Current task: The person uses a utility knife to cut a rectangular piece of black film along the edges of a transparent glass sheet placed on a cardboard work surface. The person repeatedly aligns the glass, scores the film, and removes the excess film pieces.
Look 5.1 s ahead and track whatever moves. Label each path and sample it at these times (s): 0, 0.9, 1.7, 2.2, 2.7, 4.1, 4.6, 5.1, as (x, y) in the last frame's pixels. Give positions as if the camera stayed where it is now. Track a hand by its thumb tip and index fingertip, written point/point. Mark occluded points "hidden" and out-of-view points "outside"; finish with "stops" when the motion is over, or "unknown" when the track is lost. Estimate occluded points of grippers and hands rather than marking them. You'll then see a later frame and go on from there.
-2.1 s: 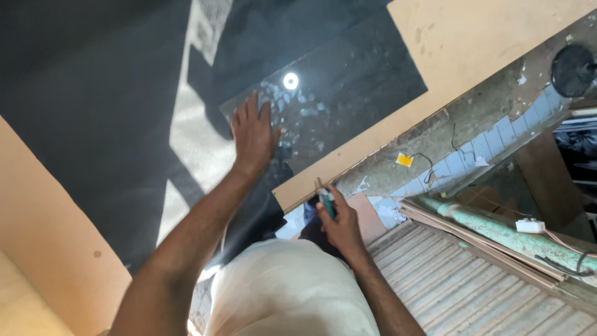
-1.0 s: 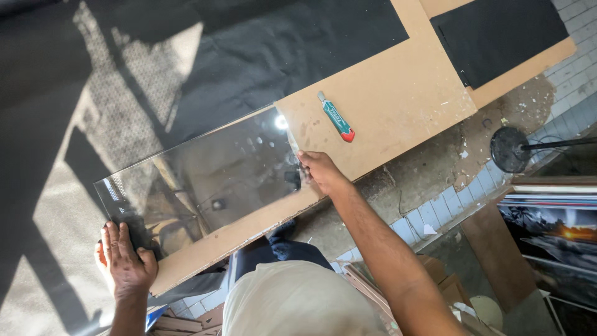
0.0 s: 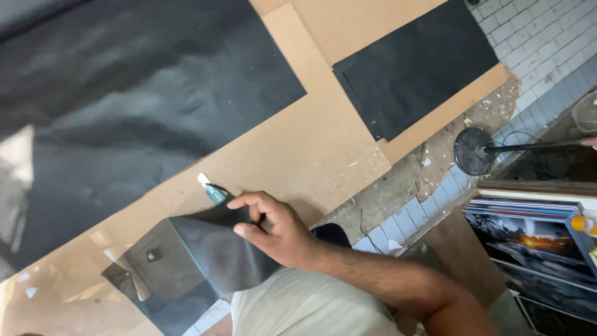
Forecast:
single cut rectangle of black film: (201, 266) (427, 70) (418, 69) (419, 70) (426, 69) hidden hidden hidden
stack of black film rectangles: (415, 70) (415, 70) (415, 70) (415, 70) (409, 71) (473, 54) (430, 54) (422, 80)
left hand: (43, 293)/(22, 303) (357, 109)/(348, 114) (359, 92)/(335, 90) (363, 95)/(346, 93) (366, 90)/(354, 98) (384, 70)/(358, 68) (412, 73)/(398, 63) (400, 92)/(393, 76)
right hand: (239, 232)/(234, 206) (489, 20)/(491, 19) (476, 30)/(487, 19) (477, 31)/(479, 23) (476, 31)/(475, 32) outside (522, 48)/(527, 37) (510, 61)/(516, 45)

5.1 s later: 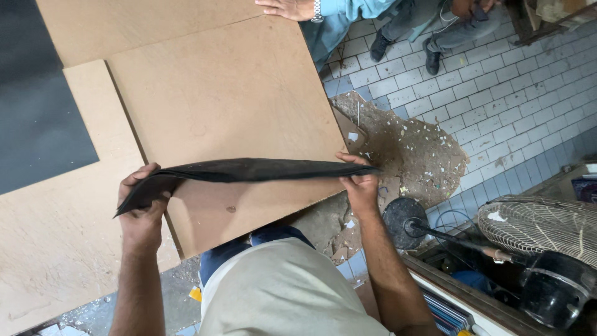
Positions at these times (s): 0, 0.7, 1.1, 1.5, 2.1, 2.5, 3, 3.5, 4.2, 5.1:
teal and red utility knife: hidden hidden hidden hidden outside outside outside (27, 250) (35, 253) (41, 235)
stack of black film rectangles: (247, 171) (243, 178) (242, 165) (241, 163) (236, 164) stops
left hand: (165, 193)/(150, 176) (159, 194)/(149, 185) (173, 187)/(156, 181) (171, 185)/(152, 172) (84, 221)/(44, 217) outside outside outside outside outside
right hand: (337, 174)/(344, 158) (348, 165)/(352, 155) (319, 142)/(334, 124) (317, 137)/(331, 118) (302, 169)/(323, 154) (186, 225)/(196, 214) (25, 284)/(23, 249) (53, 263)/(59, 244) outside (61, 212)/(72, 201)

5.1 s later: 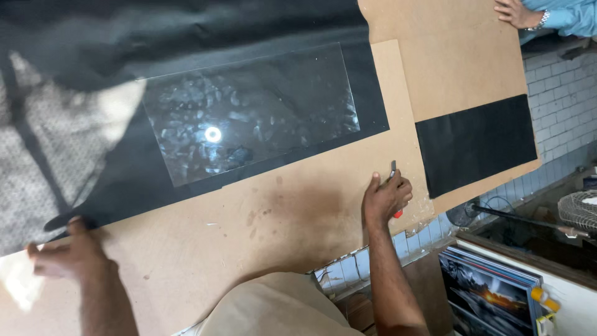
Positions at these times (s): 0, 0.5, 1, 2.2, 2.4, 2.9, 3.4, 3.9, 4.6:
teal and red utility knife: (396, 189) (406, 141) (396, 134) (409, 218) (409, 221) (390, 231) (401, 235) (414, 205) (413, 212)
rectangular transparent glass sheet: (254, 114) (254, 114) (254, 114) (254, 114) (254, 114) (263, 195) (292, 187) (290, 185) (288, 193)
large black film sheet on a roll: (159, 93) (179, 102) (156, 110) (164, 174) (180, 162) stops
left hand: (75, 217)/(19, 237) (14, 233)/(19, 244) outside outside outside (227, 273)/(194, 262) (246, 276)/(234, 265) (257, 272)/(234, 257) (247, 275)/(225, 259)
right hand: (377, 173)/(394, 164) (390, 127)/(406, 132) (385, 122)/(390, 126) (395, 204)/(400, 204) (396, 212)/(403, 208) (376, 223)/(378, 212) (392, 225)/(392, 216) (401, 197)/(406, 190) (399, 206)/(402, 200)

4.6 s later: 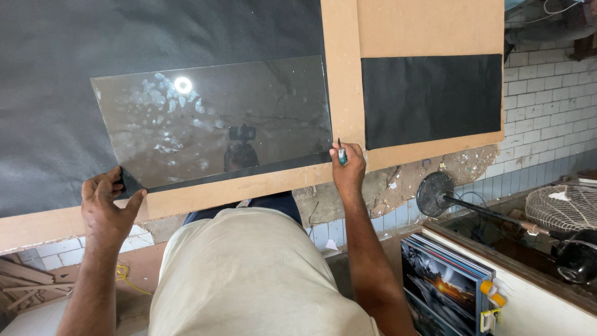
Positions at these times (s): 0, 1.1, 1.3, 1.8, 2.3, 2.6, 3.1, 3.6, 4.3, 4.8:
teal and red utility knife: (341, 156) (344, 171) (342, 171) (342, 171) (341, 172) (339, 172) (339, 173) (338, 174) (344, 173) (358, 173)
rectangular transparent glass sheet: (216, 122) (220, 131) (220, 130) (225, 127) (223, 127) (237, 124) (240, 126) (238, 127) (205, 138) (205, 137)
left hand: (145, 194)/(117, 170) (143, 199)/(117, 176) (144, 197)/(119, 173) (143, 197)/(117, 173) (142, 196)/(117, 173) (136, 200)/(103, 172) (125, 199)/(111, 184) (126, 201)/(112, 186) unknown
right hand: (332, 151)/(337, 145) (333, 164)/(337, 156) (333, 164)/(337, 154) (331, 163)/(335, 155) (330, 163)/(335, 156) (328, 165)/(332, 156) (327, 166)/(331, 158) (327, 167)/(330, 158) (334, 164)/(339, 155) (347, 161)/(349, 154)

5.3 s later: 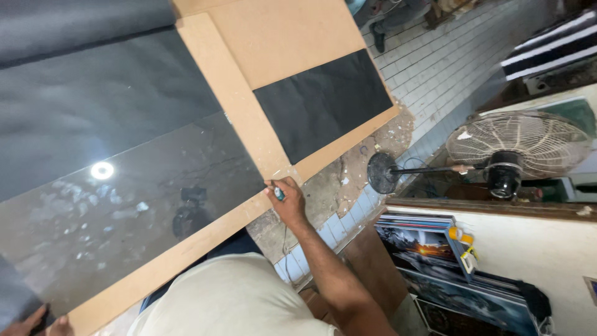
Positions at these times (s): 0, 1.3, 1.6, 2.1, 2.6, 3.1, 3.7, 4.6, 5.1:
teal and red utility knife: (279, 193) (275, 194) (276, 195) (276, 195) (276, 194) (290, 178) (235, 171) (337, 210) (403, 217)
rectangular transparent glass sheet: (131, 213) (144, 204) (145, 205) (141, 206) (131, 211) (132, 203) (134, 193) stops
left hand: (66, 307)/(46, 301) (66, 320)/(44, 316) (62, 325)/(41, 319) (61, 324)/(42, 317) unknown
right hand: (267, 189)/(268, 181) (262, 191)/(263, 184) (263, 191)/(263, 184) (263, 191)/(265, 185) (265, 190)/(267, 184) (281, 185)/(281, 162) (237, 185)/(215, 156) (347, 225)/(337, 191) (404, 231)/(403, 196)

